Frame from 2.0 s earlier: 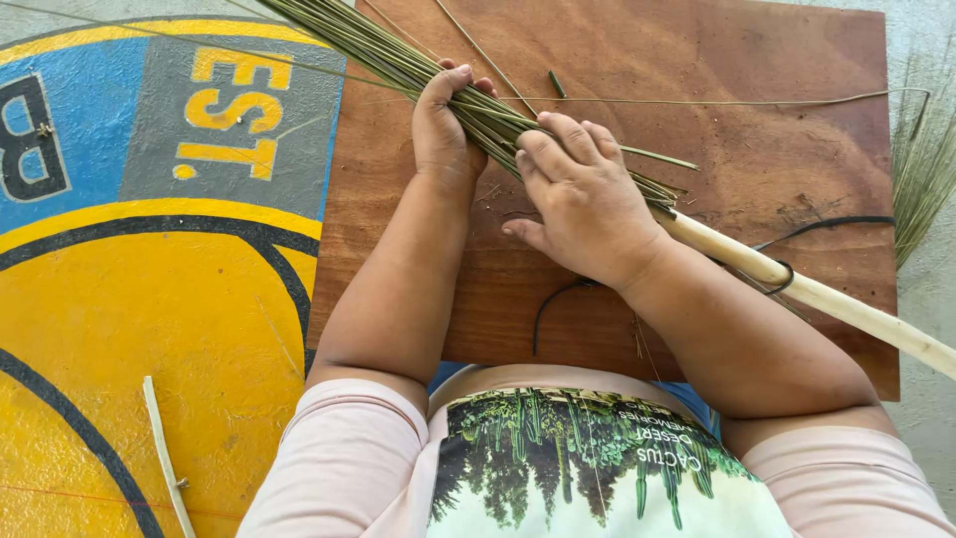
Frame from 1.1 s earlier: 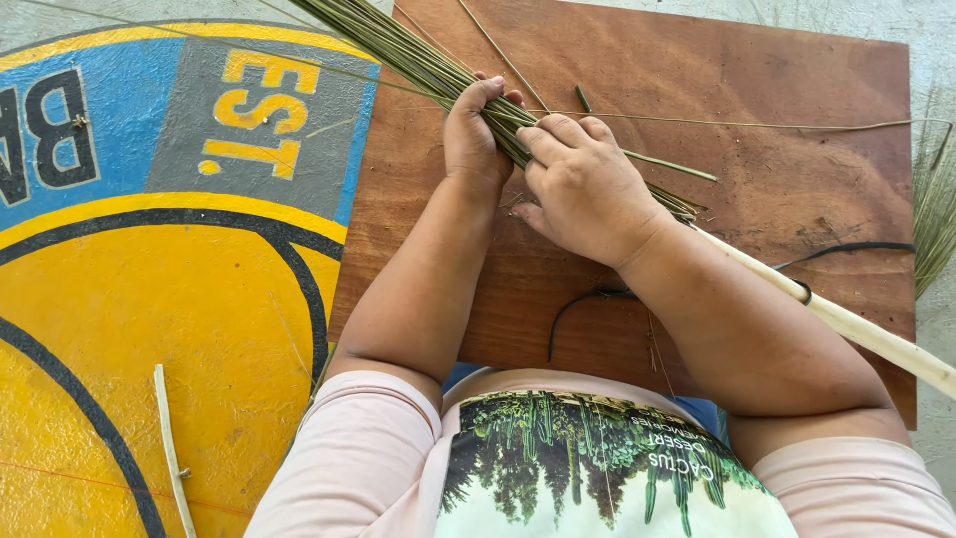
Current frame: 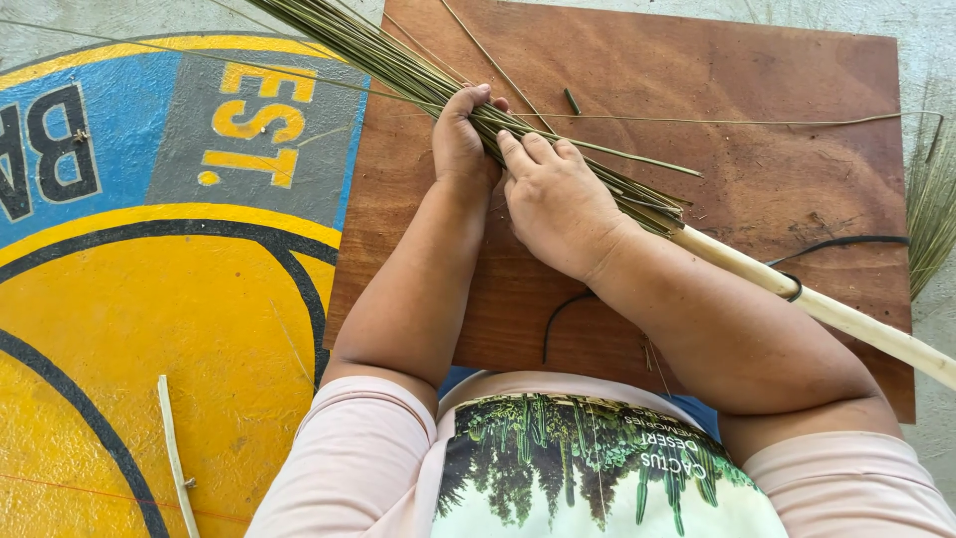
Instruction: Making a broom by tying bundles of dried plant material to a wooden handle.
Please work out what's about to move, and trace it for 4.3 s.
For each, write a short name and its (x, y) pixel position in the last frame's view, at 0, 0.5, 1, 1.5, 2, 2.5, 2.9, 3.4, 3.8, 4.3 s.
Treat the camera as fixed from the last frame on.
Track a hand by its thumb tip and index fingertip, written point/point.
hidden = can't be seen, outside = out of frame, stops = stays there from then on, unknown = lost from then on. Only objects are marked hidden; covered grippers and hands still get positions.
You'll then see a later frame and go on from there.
pale wooden handle: (819, 305) (819, 305) (819, 308) (821, 307) (825, 309) (922, 356) (854, 320) (825, 307) (818, 306) (824, 313)
left hand: (482, 88)/(476, 90) (482, 88)/(479, 91) (482, 88)/(477, 91) (481, 89)/(478, 93) (479, 85)/(474, 90) (474, 84)/(471, 89) (475, 86)/(470, 88) (477, 85)/(474, 89) (467, 75)/(468, 84) (431, 87)/(465, 55)
right hand: (519, 203)/(519, 183) (516, 224)/(516, 148) (513, 223)/(528, 179) (534, 228)/(538, 178) (614, 280)/(616, 216) (666, 243)/(673, 183) (640, 208)/(631, 176) (554, 237)/(611, 115) (536, 220)/(567, 118) (538, 200)/(560, 130)

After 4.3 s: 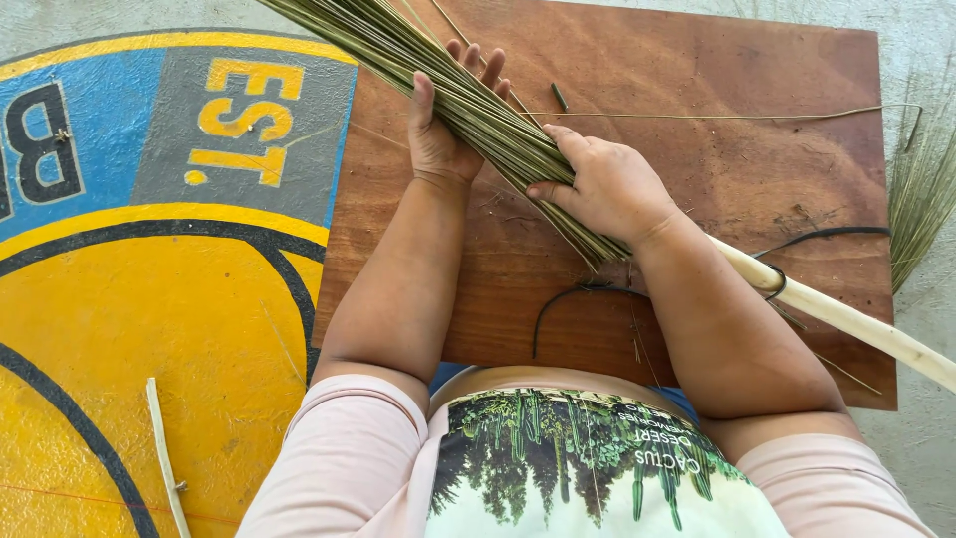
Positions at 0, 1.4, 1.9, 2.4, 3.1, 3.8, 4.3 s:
pale wooden handle: (814, 302) (803, 304) (817, 278) (826, 282) (837, 238) (854, 231) (846, 223)
left hand: (420, 78)/(454, 46) (469, 81)/(466, 87) (473, 69)/(472, 77) (464, 79)/(467, 42) (468, 84)/(461, 86) (456, 82)/(475, 32) (454, 88)/(448, 74)
right hand: (529, 192)/(551, 121) (556, 235)/(552, 126) (577, 168)/(573, 103) (562, 187)/(576, 131) (574, 154)/(560, 91) (582, 151)/(585, 109) (542, 180)/(555, 86)

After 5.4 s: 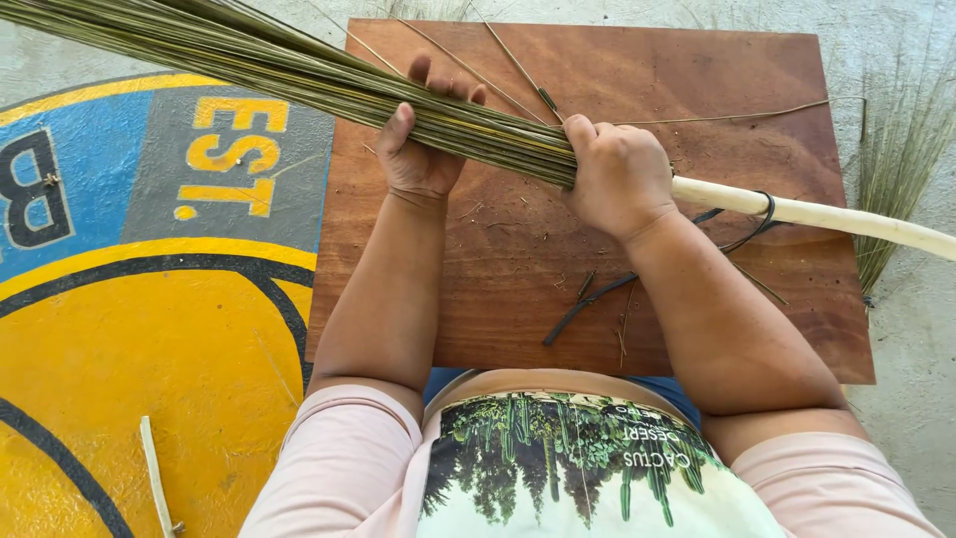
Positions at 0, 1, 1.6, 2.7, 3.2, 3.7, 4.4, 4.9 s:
bundle of dried green stalks: (445, 124) (423, 133) (421, 117) (409, 116) (407, 121) (414, 118) stops
pale wooden handle: (810, 214) (787, 209) (791, 212) (787, 209) (778, 200) (784, 209) (782, 171) (788, 167)
left hand: (412, 105)/(424, 61) (406, 124)/(397, 103) (370, 102)/(402, 62) (389, 83)/(385, 81) (386, 89)/(385, 97) (389, 83)/(390, 90) (364, 90)/(392, 67) (377, 82)/(396, 84)
right hand: (561, 172)/(575, 135) (555, 199)/(537, 133) (552, 182)/(552, 143) (523, 179)/(523, 99) (521, 167)/(499, 100) (528, 149)/(521, 116) (520, 144)/(526, 114) (520, 143)/(524, 113)

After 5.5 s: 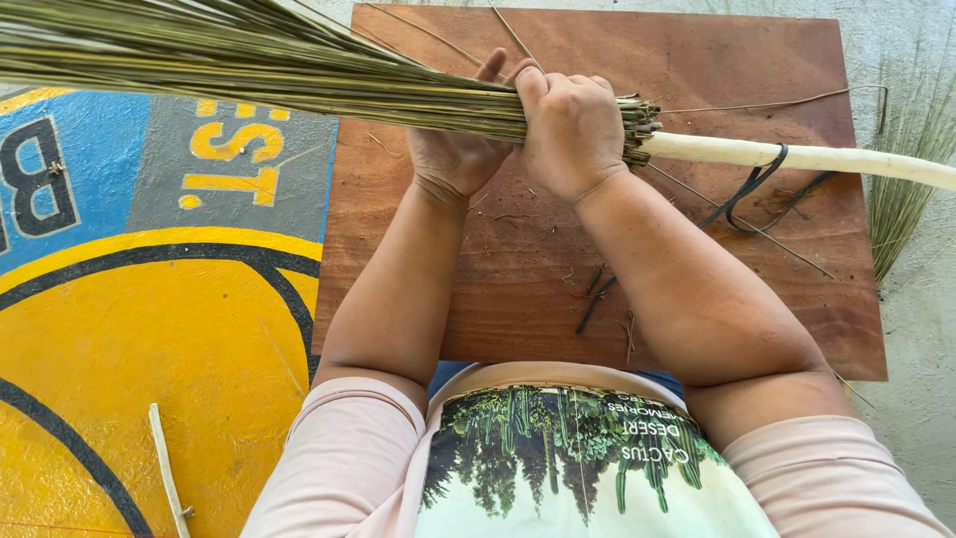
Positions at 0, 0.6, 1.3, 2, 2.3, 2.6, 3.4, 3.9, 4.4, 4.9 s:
bundle of dried green stalks: (418, 97) (399, 80) (408, 99) (400, 98) (394, 101) (405, 97) (459, 140) (453, 120) (452, 111) (463, 114)
pale wooden handle: (804, 155) (791, 163) (793, 162) (792, 170) (794, 172) (796, 175) (838, 186) (830, 182) (828, 178) (840, 191)
left hand: (410, 69)/(500, 58) (450, 128)/(492, 49) (456, 89)/(466, 76) (438, 87)/(432, 78) (439, 94)/(433, 81) (452, 89)/(446, 78) (520, 126)/(526, 124) (510, 87)/(513, 97) (510, 88)/(521, 94) (526, 103)/(540, 98)
right hand: (525, 123)/(529, 93) (515, 120)/(533, 94) (502, 149)/(478, 60) (685, 85)/(695, 42) (558, 139)/(610, 54) (536, 167)/(522, 60) (595, 180)/(591, 141) (580, 139)/(576, 110) (568, 151)/(537, 115) (561, 177)/(545, 53)

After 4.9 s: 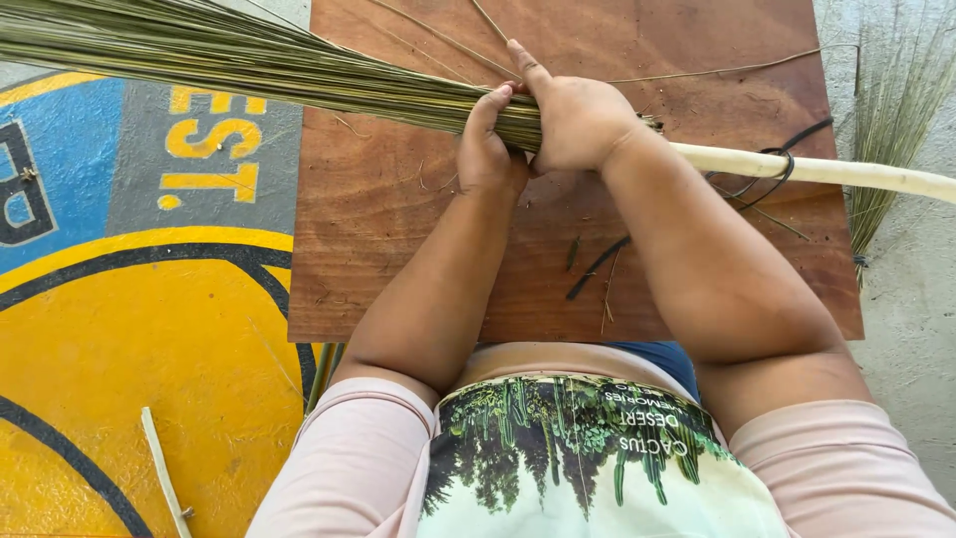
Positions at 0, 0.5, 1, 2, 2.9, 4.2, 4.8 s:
bundle of dried green stalks: (436, 105) (454, 85) (455, 94) (441, 99) (453, 99) (475, 104) (466, 103)
pale wooden handle: (822, 170) (838, 174) (830, 176) (819, 171) (836, 162) (847, 165) (829, 167)
black rubber strip: (783, 176) (783, 176) (783, 176) (783, 176) (783, 176) (708, 139) (734, 181)
left hand: (501, 90)/(515, 84) (477, 103)/(502, 56) (503, 94)/(483, 53) (481, 73)/(489, 78) (433, 67)/(423, 63) (439, 68)/(432, 70) (443, 71)/(438, 75)
right hand: (541, 166)/(518, 37) (563, 161)/(542, 101) (569, 168)/(546, 106) (530, 109)/(519, 73) (532, 130)/(518, 68) (580, 71)/(594, 76) (523, 74)/(510, 78)

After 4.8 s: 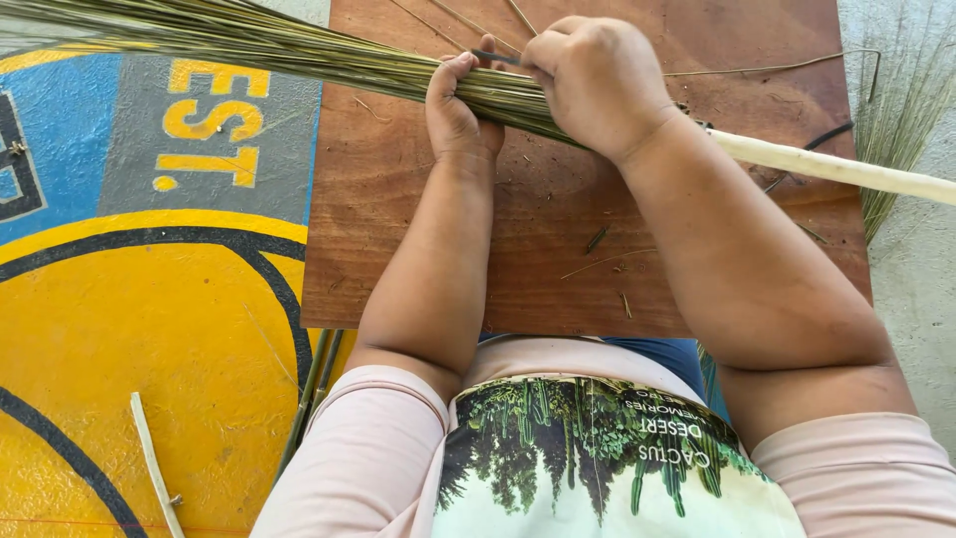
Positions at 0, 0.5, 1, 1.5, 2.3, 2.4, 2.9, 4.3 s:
bundle of dried green stalks: (485, 91) (479, 97) (462, 96) (484, 109) (485, 104) (482, 103) (493, 96) (520, 128)
pale wooden handle: (851, 172) (857, 164) (852, 172) (847, 185) (845, 182) (842, 180) (848, 179) (854, 237)
black rubber strip: (777, 181) (760, 97) outside (507, 53) (616, 224) (490, 99) (510, 151) (537, 133)
left hand: (464, 57)/(459, 61) (450, 60)/(447, 65) (439, 61)/(435, 65) (458, 74)/(450, 76) (464, 72)/(463, 75) (466, 71)/(460, 71) (475, 63)/(464, 60) (521, 93)/(501, 97)
right hand: (551, 63)/(537, 67) (632, 48)/(629, 50) (637, 32)/(650, 34) (529, 41)/(540, 38) (493, 94)/(491, 67) (500, 121)/(501, 102) (524, 281)/(523, 273) (517, 122)/(520, 84)

